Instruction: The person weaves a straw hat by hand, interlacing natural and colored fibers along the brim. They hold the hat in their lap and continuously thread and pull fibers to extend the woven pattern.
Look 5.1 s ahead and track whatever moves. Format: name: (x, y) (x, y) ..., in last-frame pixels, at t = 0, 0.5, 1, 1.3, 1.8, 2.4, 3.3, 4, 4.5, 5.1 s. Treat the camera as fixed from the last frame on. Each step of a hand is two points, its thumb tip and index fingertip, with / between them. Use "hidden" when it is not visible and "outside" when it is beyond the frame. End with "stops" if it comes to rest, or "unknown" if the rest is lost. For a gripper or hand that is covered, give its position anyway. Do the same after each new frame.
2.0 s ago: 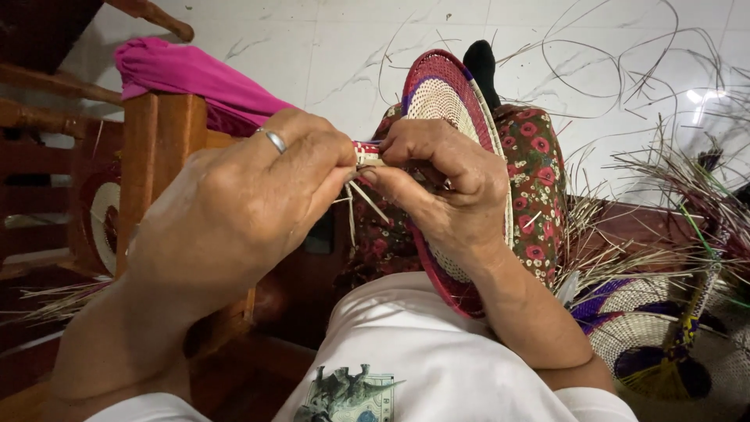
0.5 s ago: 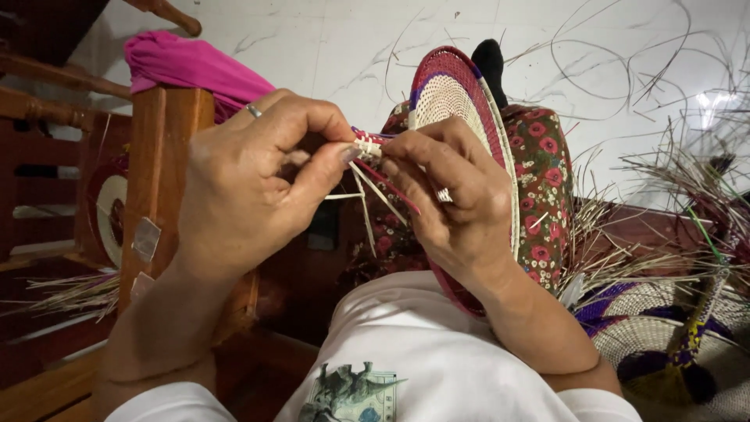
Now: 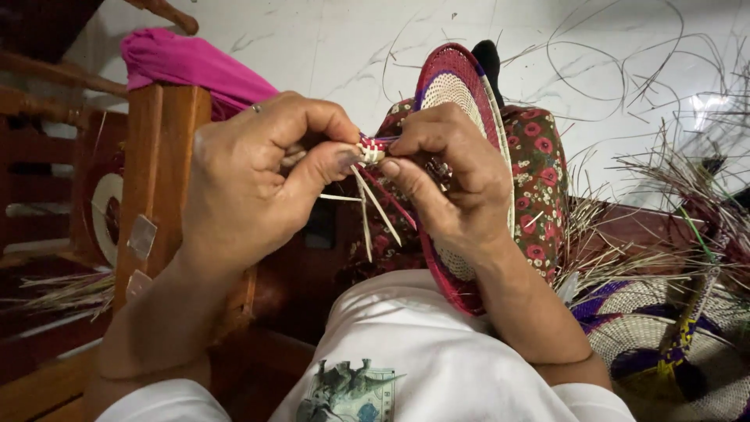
small wooden weaving pick: hidden hidden hidden hidden hidden hidden hidden (424, 167) (421, 166) (410, 180)
left hand: (357, 144)/(350, 143) (381, 166)/(378, 150) (373, 157)/(386, 149) (385, 162)/(392, 151) (357, 156)/(353, 154) (348, 148)/(355, 148) (366, 154)/(368, 151) (360, 161)/(363, 144) (358, 158)/(365, 145) (374, 159)/(372, 145)
right hand: (386, 158)/(397, 158) (388, 171)/(383, 159) (403, 172)/(397, 171) (406, 161)/(400, 161) (382, 170)/(404, 157) (383, 166)/(407, 156) (379, 171)/(409, 158) (382, 163)/(389, 147) (372, 162)/(387, 152) (376, 160)/(386, 159)

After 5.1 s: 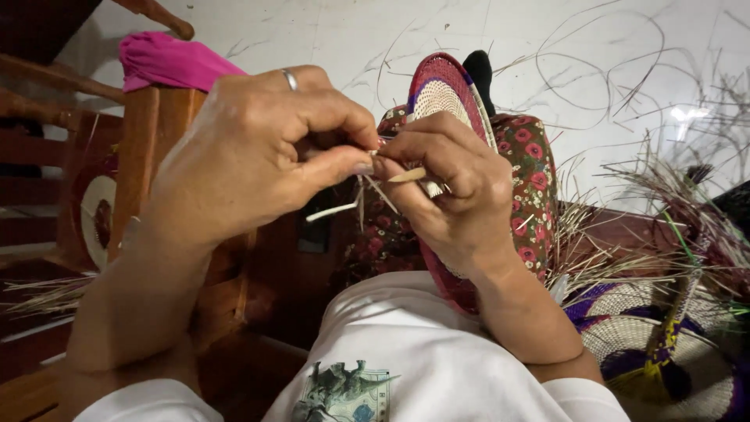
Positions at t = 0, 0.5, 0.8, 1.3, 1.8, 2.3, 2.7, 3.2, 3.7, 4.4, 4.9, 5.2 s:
round woven straw piece with red rim: (448, 182) (429, 186) (421, 191) (426, 189) (432, 186) (442, 179) (444, 175) (449, 171) (453, 171) stops
left hand: (374, 156)/(372, 143) (364, 151)/(390, 126) (369, 177)/(390, 153) (355, 164)/(361, 151) (362, 140)/(360, 119) (364, 127)/(374, 109) (365, 124)/(376, 109) (363, 117)/(371, 111) (369, 123)/(377, 111) (388, 135)/(387, 118) (387, 129)/(391, 120) (385, 127)/(391, 123)
right hand: (375, 157)/(385, 156) (410, 161)/(415, 178) (418, 169)/(422, 182) (411, 166)/(418, 177) (400, 147)/(405, 159) (404, 147)/(401, 130) (411, 147)/(401, 127) (420, 151)/(403, 127) (416, 155)/(408, 128) (412, 152)/(417, 131) (411, 152)/(416, 133) (445, 153)/(416, 134)

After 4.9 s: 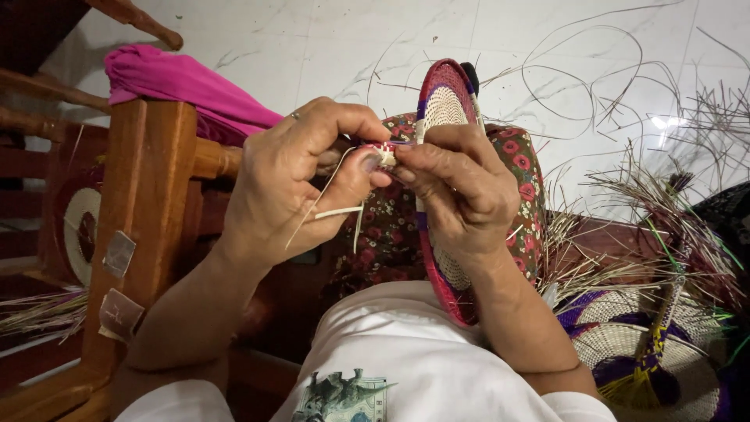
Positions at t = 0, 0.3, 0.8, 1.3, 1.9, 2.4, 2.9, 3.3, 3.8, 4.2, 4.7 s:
round woven straw piece with red rim: (445, 188) (446, 187) (447, 189) (448, 190) (449, 191) (452, 192) (456, 190) (460, 192) stops
left hand: (376, 149)/(379, 139) (374, 147)/(379, 143) (366, 153)/(389, 151) (375, 157)/(390, 136) (379, 160)/(395, 138) (375, 160)/(393, 144) (380, 155)/(392, 139) (377, 153)/(389, 139) (388, 160)/(396, 143) (395, 160)/(402, 136) (397, 151)/(398, 134)
right hand: (401, 168)/(405, 150) (434, 168)/(405, 151) (415, 176)/(412, 157) (431, 187)/(416, 156) (426, 182)/(416, 159) (420, 182)/(418, 160) (432, 182)/(421, 152) (443, 184)/(434, 159) (440, 186)/(425, 158) (432, 175)/(425, 150) (442, 171)/(419, 150)

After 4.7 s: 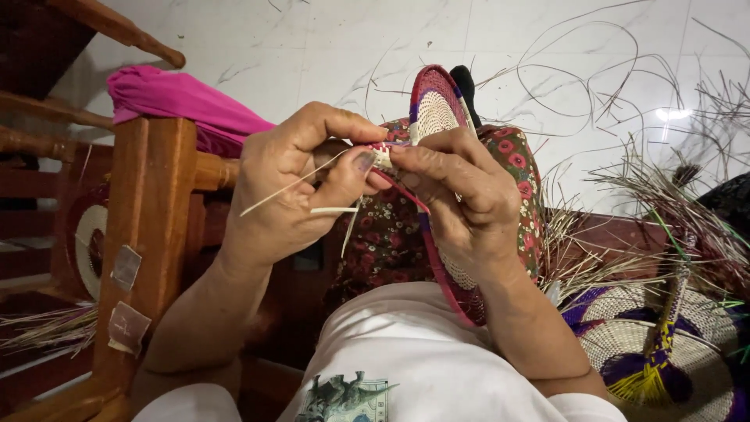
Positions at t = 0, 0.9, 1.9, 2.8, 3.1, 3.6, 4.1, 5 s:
left hand: (374, 154)/(376, 139) (372, 160)/(378, 133) (369, 153)/(381, 136) (359, 157)/(376, 147) (368, 172)/(383, 145) (364, 161)/(380, 142) (375, 172)/(385, 146) (379, 191)/(389, 150)
right hand: (425, 172)/(400, 153) (403, 166)/(404, 149) (414, 177)/(405, 150) (410, 184)/(403, 160) (420, 193)/(408, 164) (416, 183)/(403, 159) (429, 192)/(404, 159) (420, 185)/(411, 166)

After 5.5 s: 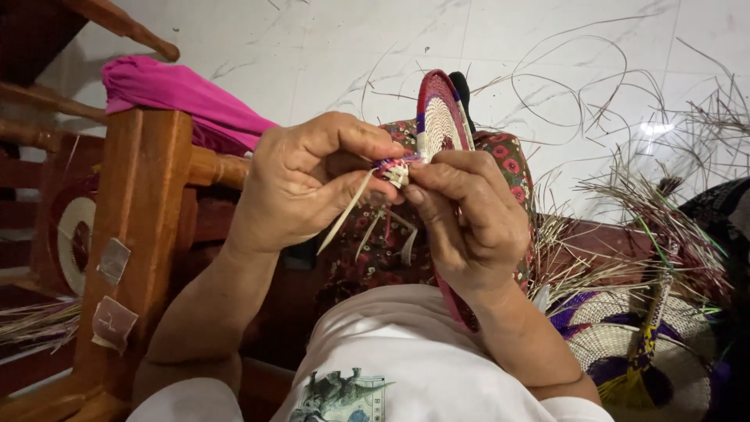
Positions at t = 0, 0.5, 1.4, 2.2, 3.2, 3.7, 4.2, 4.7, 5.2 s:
round woven straw piece with red rim: (445, 195) (411, 195) (403, 198) (398, 197) (398, 195) (397, 195) (397, 196) (400, 196) (410, 196)
small wooden weaving pick: hidden (372, 182) (363, 191) (353, 185) (352, 182) (354, 184) (352, 186) (378, 205) (418, 211)
left hand: (386, 181)/(393, 153) (352, 188)/(356, 162) (328, 209)/(346, 199) (317, 182)/(304, 189) (303, 175)/(289, 182) (304, 177)/(291, 184) (314, 183)/(304, 180) (344, 177)/(307, 180) (363, 192)/(371, 148)
right hand: (414, 183)/(421, 170) (379, 191)/(387, 178) (365, 196)/(378, 186) (356, 189)/(370, 183) (355, 185)/(370, 182) (353, 189)/(371, 183) (352, 192)/(366, 180) (353, 199)/(364, 177) (396, 187)/(401, 168)

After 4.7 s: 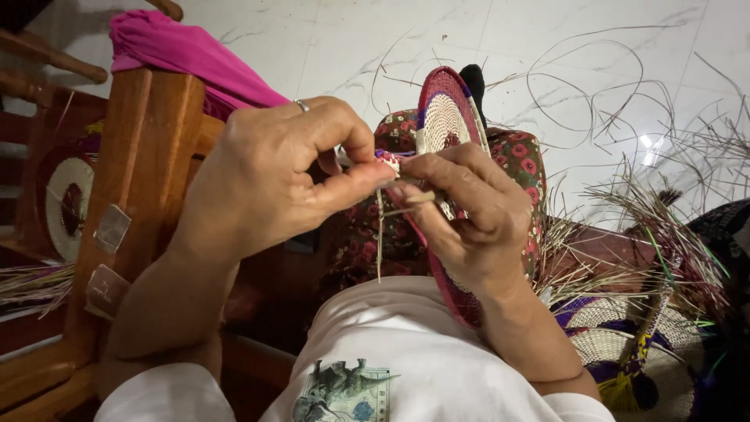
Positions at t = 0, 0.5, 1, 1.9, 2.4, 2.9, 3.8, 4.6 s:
round woven straw piece with red rim: (450, 190) (463, 192) (467, 193) (475, 203) (433, 239) (401, 221) (403, 210) (403, 208)
small wooden weaving pick: (422, 197) (467, 207) (490, 176) hidden hidden (396, 199) hidden hidden
left hand: (393, 164)/(356, 164) (413, 183)/(429, 136) (423, 178)/(440, 133) (437, 183)/(458, 150) (388, 202)/(406, 170) (358, 178)/(365, 164) (358, 177)/(357, 152) (356, 160)/(358, 141)
right hand: (397, 188)/(411, 166) (446, 180)/(454, 160) (478, 166)/(472, 172) (585, 181)/(556, 174) (432, 210)/(427, 218) (414, 200)/(408, 196) (398, 186)/(382, 164) (394, 183)/(388, 166)

